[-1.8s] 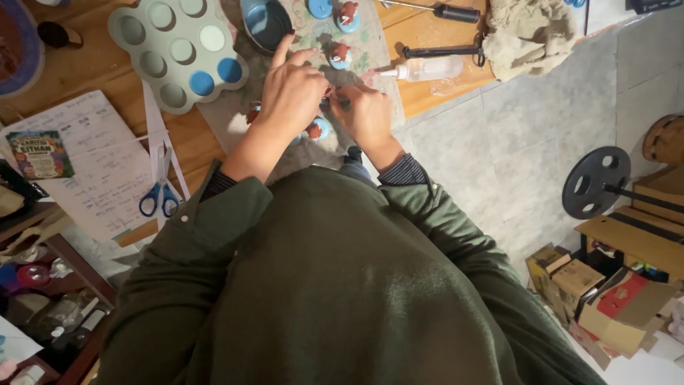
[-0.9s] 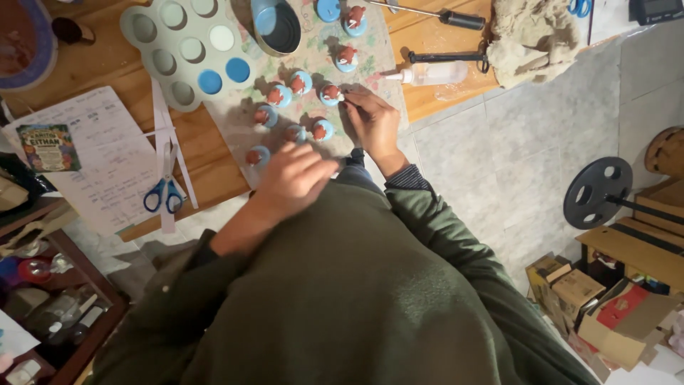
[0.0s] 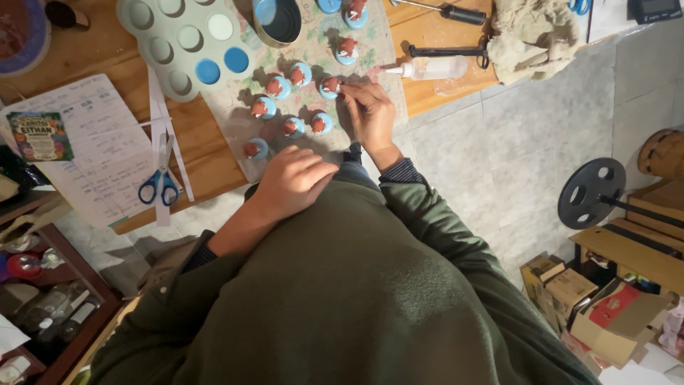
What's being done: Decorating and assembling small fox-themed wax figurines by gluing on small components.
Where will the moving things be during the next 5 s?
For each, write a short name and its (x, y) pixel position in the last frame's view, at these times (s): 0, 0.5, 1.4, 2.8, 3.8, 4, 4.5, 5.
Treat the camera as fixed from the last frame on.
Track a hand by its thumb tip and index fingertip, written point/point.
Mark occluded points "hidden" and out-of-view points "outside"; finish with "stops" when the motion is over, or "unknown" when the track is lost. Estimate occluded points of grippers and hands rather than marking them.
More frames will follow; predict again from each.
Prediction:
black wick trimmer: (450, 51) (450, 51) (450, 51) (450, 51) (448, 49) (450, 42) (413, 196) (239, 299)
left hand: (330, 174)/(332, 169) (331, 175)/(331, 170) (326, 162)/(325, 162) (344, 177)/(343, 175) (416, 210)/(407, 218) (407, 222)/(400, 226) (410, 306)/(392, 294) (225, 374)/(226, 360)
right hand: (345, 95)/(345, 86) (344, 94)/(344, 86) (340, 117)/(341, 94) (414, 135)/(413, 126) (495, 71)/(499, 60) (496, 60)/(502, 43) (461, 229)/(456, 230) (261, 336)/(246, 335)

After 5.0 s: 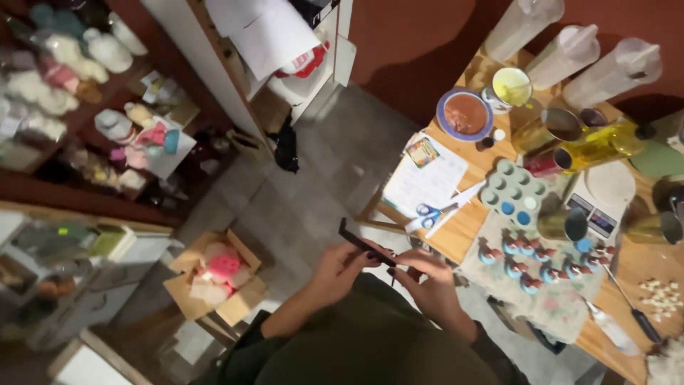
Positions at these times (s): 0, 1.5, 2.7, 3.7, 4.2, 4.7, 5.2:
black wick trimmer: (369, 248) outside outside outside (335, 11) (333, 9) (334, 3)
left hand: (367, 254)/(382, 251) outside outside outside outside outside outside
right hand: (394, 273)/(393, 260) outside outside outside (351, 10)/(348, 21) (345, 13)/(346, 17) (346, 6)/(348, 9)

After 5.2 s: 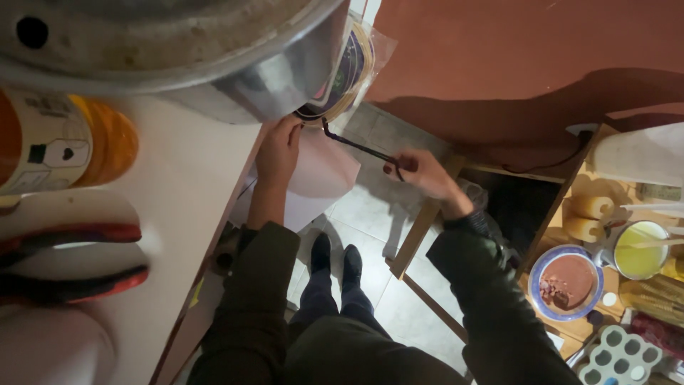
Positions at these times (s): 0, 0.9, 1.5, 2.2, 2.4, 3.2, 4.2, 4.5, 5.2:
black wick trimmer: (363, 149) (352, 154) (347, 152) (335, 157) (340, 156) (427, 151) outside outside outside
left hand: (299, 125)/(298, 117) (315, 122)/(312, 116) (288, 176)/(285, 169) (300, 123)/(296, 116) (307, 121)/(302, 115) (391, 119)/(386, 119) outside outside outside
right hand: (391, 174)/(387, 167) (386, 168)/(381, 168) (380, 165)/(379, 164) (367, 174)/(364, 175) (371, 174)/(375, 179) (420, 203)/(419, 203) outside outside outside

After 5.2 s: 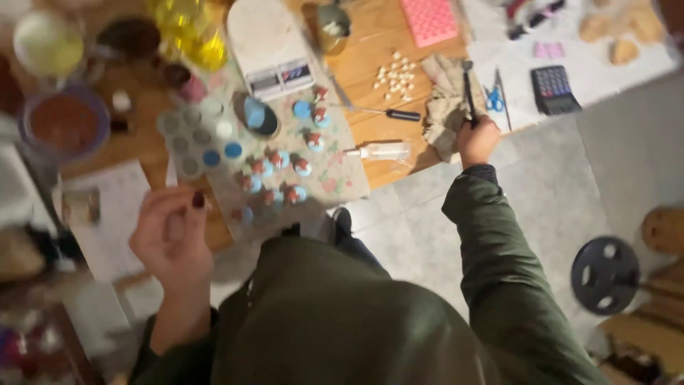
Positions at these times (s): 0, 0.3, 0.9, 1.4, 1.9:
black wick trimmer: (469, 96) (454, 107) (428, 91) stops
short piece of candle wick: hidden hidden (299, 196) (215, 224) (193, 224)
left hand: (199, 199)/(196, 199) (208, 230)/(202, 223) (288, 198)/(290, 194) (200, 225)/(203, 218) (180, 223)/(176, 213)
right hand: (468, 123)/(471, 121) (450, 139)/(455, 137) (301, 195)/(302, 187) (223, 223)/(225, 219) (208, 225)/(211, 226)

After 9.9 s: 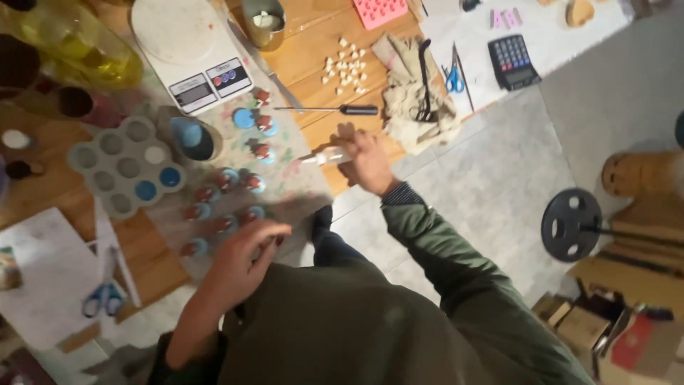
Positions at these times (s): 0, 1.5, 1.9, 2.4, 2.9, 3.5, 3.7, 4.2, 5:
clear glue bottle: (335, 156) (437, 156) (433, 152) (404, 183) (430, 232) (526, 228) (531, 199) (520, 119) (534, 110)
small white wax piece: hidden hidden (359, 176) (237, 254) (270, 323) (300, 211) (324, 120) hidden hidden
left hand: (274, 242)/(285, 228) (338, 90)/(335, 87) (357, 185)/(355, 173) (236, 265)/(235, 253) (262, 332)/(264, 315) (297, 217)/(298, 209) (325, 124)/(323, 121) (325, 99)/(322, 91) (376, 91)/(378, 77)
right hand: (343, 167)/(334, 139) (440, 174)/(445, 153) (436, 163)/(439, 144) (408, 205)/(413, 185) (453, 310)/(405, 298) (581, 239)/(546, 240) (585, 190)/(562, 192) (558, 83)/(534, 90) (596, 69)/(557, 89)

